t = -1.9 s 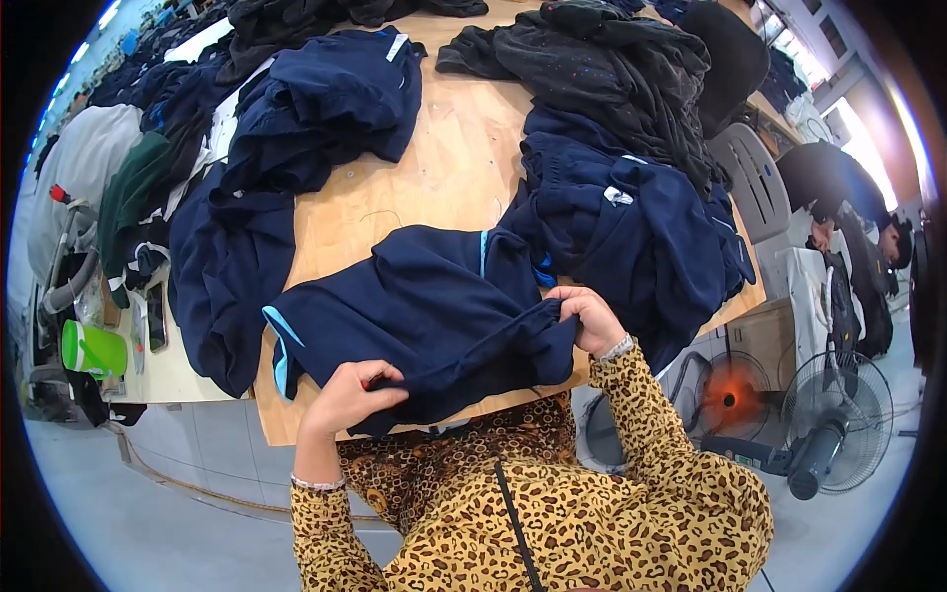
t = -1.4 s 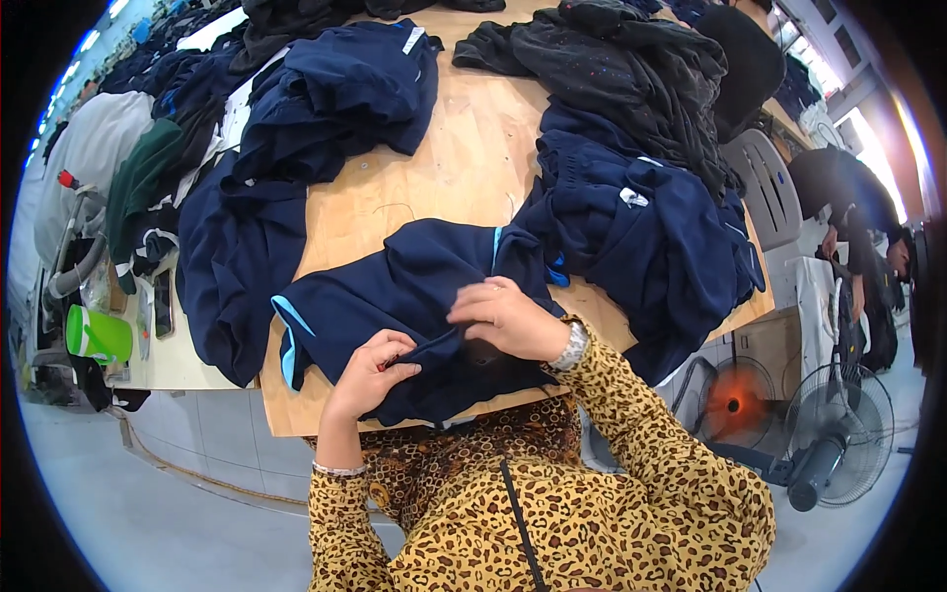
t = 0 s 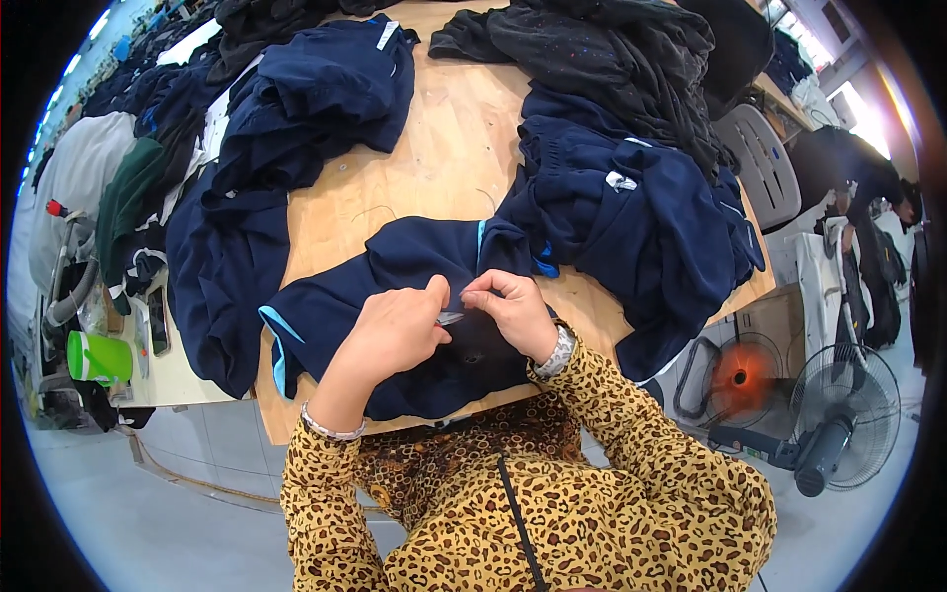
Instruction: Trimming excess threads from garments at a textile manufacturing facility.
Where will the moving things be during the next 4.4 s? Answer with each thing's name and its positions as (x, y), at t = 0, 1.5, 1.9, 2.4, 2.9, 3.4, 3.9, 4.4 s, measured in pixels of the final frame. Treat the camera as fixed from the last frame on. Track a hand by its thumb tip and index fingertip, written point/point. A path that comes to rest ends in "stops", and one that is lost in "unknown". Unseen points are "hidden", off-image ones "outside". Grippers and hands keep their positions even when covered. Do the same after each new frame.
navy shorts with light blue trim: (422, 278) (413, 298) (396, 285) (393, 297) (389, 297) (397, 299) (402, 321) (395, 327)
small metal thread snips: (448, 318) (382, 323) (394, 327) (409, 332) (421, 331) (391, 321) (384, 338) (400, 380)
left hand: (445, 333)/(435, 302) (413, 314)/(416, 323) (424, 308)/(418, 312) (415, 345)/(394, 321) (429, 343)/(405, 323) (403, 337)/(380, 317) (396, 346)/(385, 336) (412, 388)/(388, 384)
right hand: (468, 292)/(465, 297) (453, 335)/(453, 317) (434, 320)/(434, 316) (432, 298)/(437, 298) (430, 300)/(435, 301) (447, 326)/(450, 325) (605, 430)/(602, 423) (448, 331)/(444, 304)

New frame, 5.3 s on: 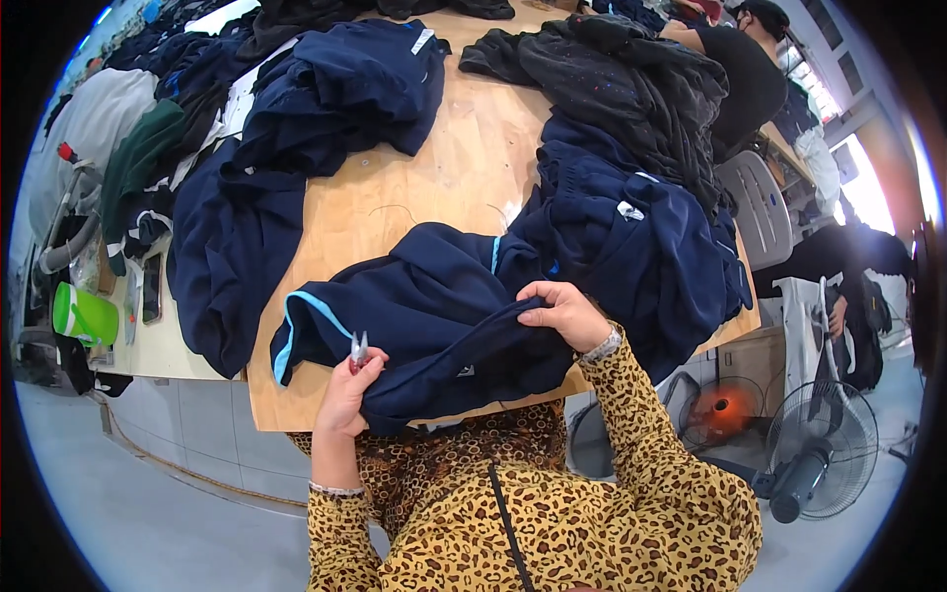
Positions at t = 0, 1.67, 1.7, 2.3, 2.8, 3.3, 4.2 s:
navy shorts with light blue trim: (436, 323) (418, 307) (418, 307) (425, 295) (425, 296) (426, 325) (421, 323)
small metal thread snips: (358, 351) (413, 339) (416, 338) (429, 330) (432, 332) (363, 342) (376, 361)
left hand: (376, 360)/(377, 354) (421, 356)/(404, 329) (423, 356)/(405, 328) (431, 345)/(410, 325) (434, 347)/(413, 326) (388, 360)/(371, 340) (384, 370)/(380, 367)
right hand: (518, 317)/(515, 308) (442, 304)/(445, 308) (442, 304)/(444, 308) (442, 306)/(444, 309) (445, 304)/(445, 309) (570, 441)/(580, 437) (472, 342)/(464, 334)

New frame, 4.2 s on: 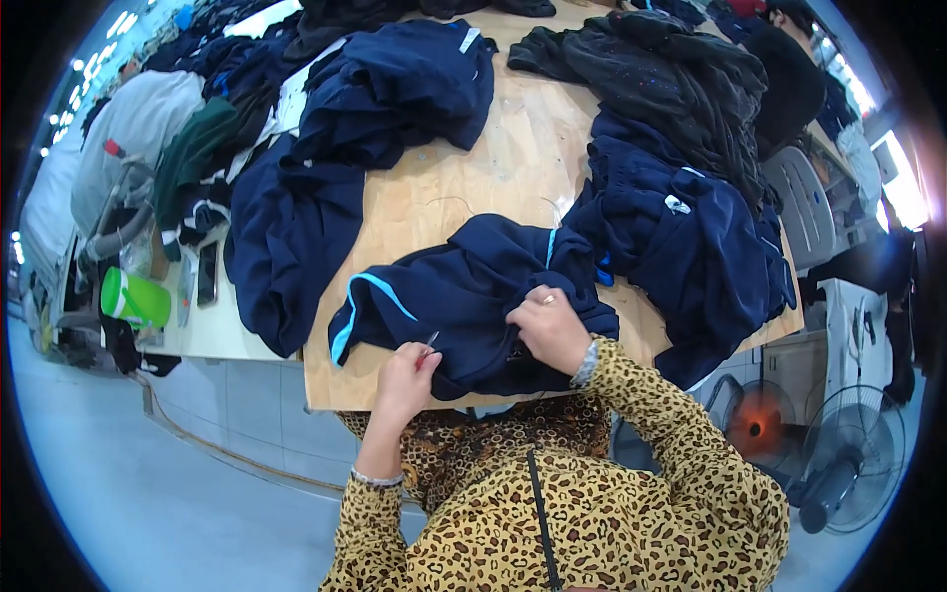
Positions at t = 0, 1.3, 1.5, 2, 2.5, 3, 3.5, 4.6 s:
navy shorts with light blue trim: (473, 308) (502, 290) (505, 292) (498, 300) (490, 303) (487, 300) (486, 306) (497, 310)
small metal thread snips: (428, 345) (443, 357) (427, 354) (435, 366) (447, 329) (454, 353) (396, 346) hidden
left hand: (435, 353)/(431, 350) (419, 318)/(448, 299) (403, 316)/(431, 302) (411, 326)/(438, 315) (452, 325)/(488, 323) (476, 362)/(478, 353) (410, 347)/(416, 349) (453, 284)/(447, 285)
right hand: (522, 328)/(515, 321) (577, 319)/(541, 316) (597, 307)/(565, 296) (597, 310)/(564, 300) (527, 372)/(524, 349) (505, 320)/(505, 327) (600, 304)/(603, 300) (553, 363)/(550, 347)

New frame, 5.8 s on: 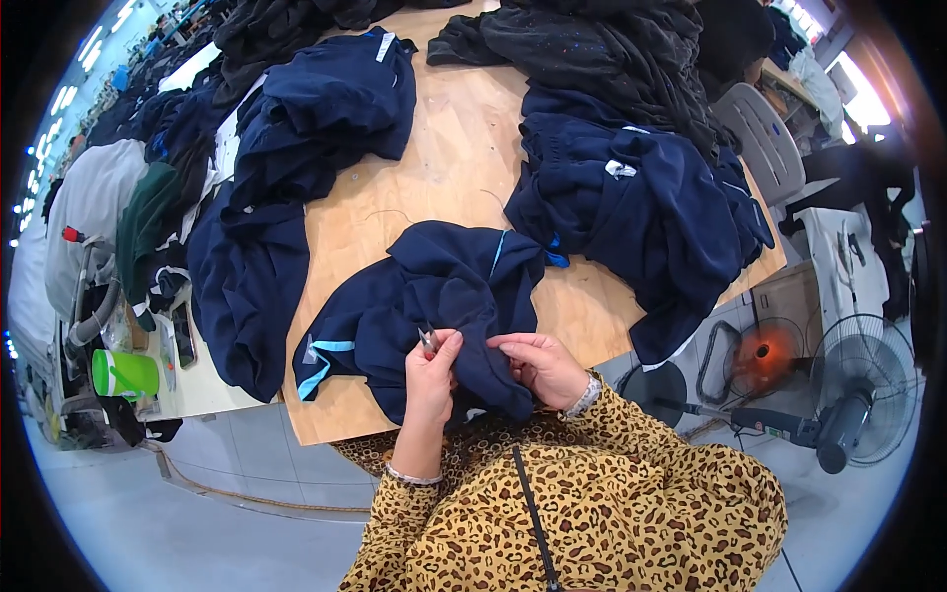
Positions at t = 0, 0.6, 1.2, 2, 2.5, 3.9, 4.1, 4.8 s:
small metal thread snips: (428, 342) (420, 288) (459, 369) (483, 410) (498, 355) (520, 319) (526, 326) (540, 312)
left hand: (454, 332)/(456, 336) (445, 280)/(448, 276) (465, 369)/(462, 357) (480, 390)/(480, 383) (532, 335)/(528, 321) (548, 321)/(549, 318) (548, 326)/(548, 327) (552, 322)/(541, 315)
right hand: (504, 352)/(489, 338) (508, 335)/(493, 328) (586, 273)/(575, 262) (577, 287)/(570, 268) (562, 314)/(553, 277) (561, 327)/(551, 314) (562, 321)/(558, 311) (582, 305)/(575, 308)

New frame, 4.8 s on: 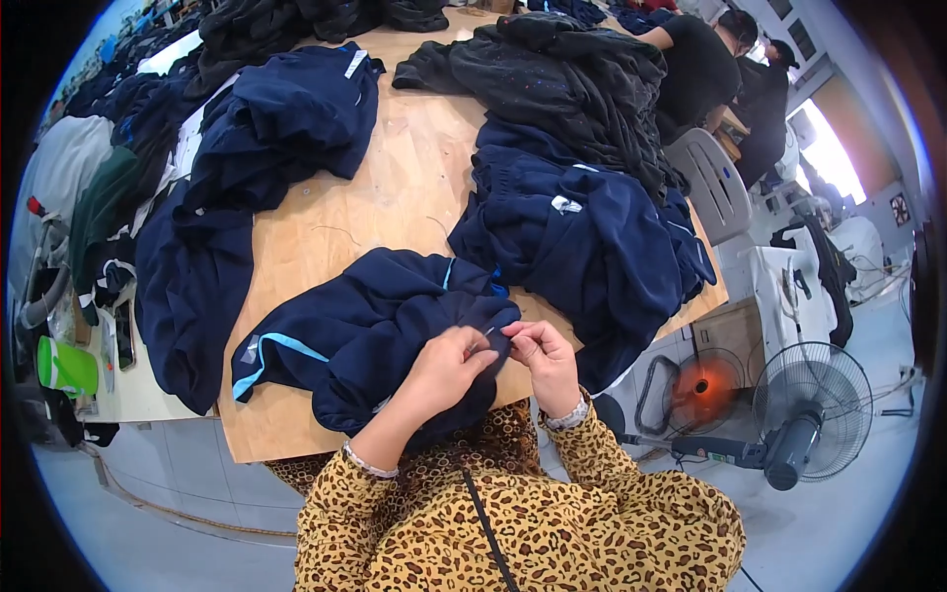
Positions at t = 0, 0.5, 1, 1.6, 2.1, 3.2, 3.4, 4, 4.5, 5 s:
small metal thread snips: (479, 340) (489, 363) (490, 356) (442, 367) (464, 387) (456, 389) (463, 401) (440, 411) (421, 420) (438, 405)
left hand: (491, 350)/(480, 343) (487, 380)/(477, 353) (483, 368)/(475, 352) (467, 384)/(446, 351) (483, 399)/(471, 389) (483, 400)/(461, 377) (477, 408)/(464, 390) (449, 409)/(446, 402) (441, 407)/(433, 392) (446, 367)/(443, 360)
right hand: (521, 334)/(514, 337) (524, 335)/(517, 339) (514, 336)/(505, 337) (528, 330)/(521, 335) (544, 397)/(532, 406) (517, 339)/(488, 334) (522, 337)/(494, 331) (533, 329)/(503, 319) (531, 327)/(505, 318) (503, 370)/(490, 361)

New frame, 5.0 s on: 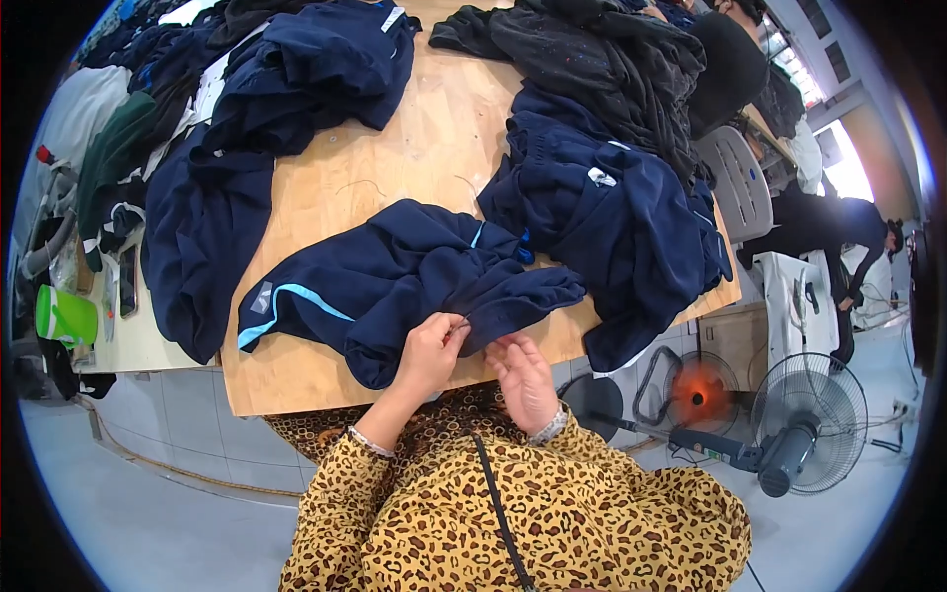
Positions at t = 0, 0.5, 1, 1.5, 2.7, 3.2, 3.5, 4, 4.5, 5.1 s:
small metal thread snips: (454, 367) (470, 355) (485, 344) hidden (455, 373) (454, 340) (464, 332) (464, 332) (472, 330) (451, 331)
left hand: (464, 329)/(461, 322) (475, 405)/(475, 396) (492, 347)/(483, 340) (475, 375)/(469, 374) (463, 378)/(457, 358) (464, 360)/(442, 328) (465, 350)/(451, 317) (463, 349)/(454, 317) (466, 346)/(459, 313) (476, 348)/(461, 310)
right hand: (523, 337)/(510, 327) (529, 315)/(518, 303) (546, 310)/(532, 298) (536, 327)/(524, 316) (498, 331)/(497, 329) (492, 317)/(484, 317) (491, 315)/(485, 315) (494, 315)/(488, 316) (495, 312)/(489, 314) (502, 315)/(496, 318)

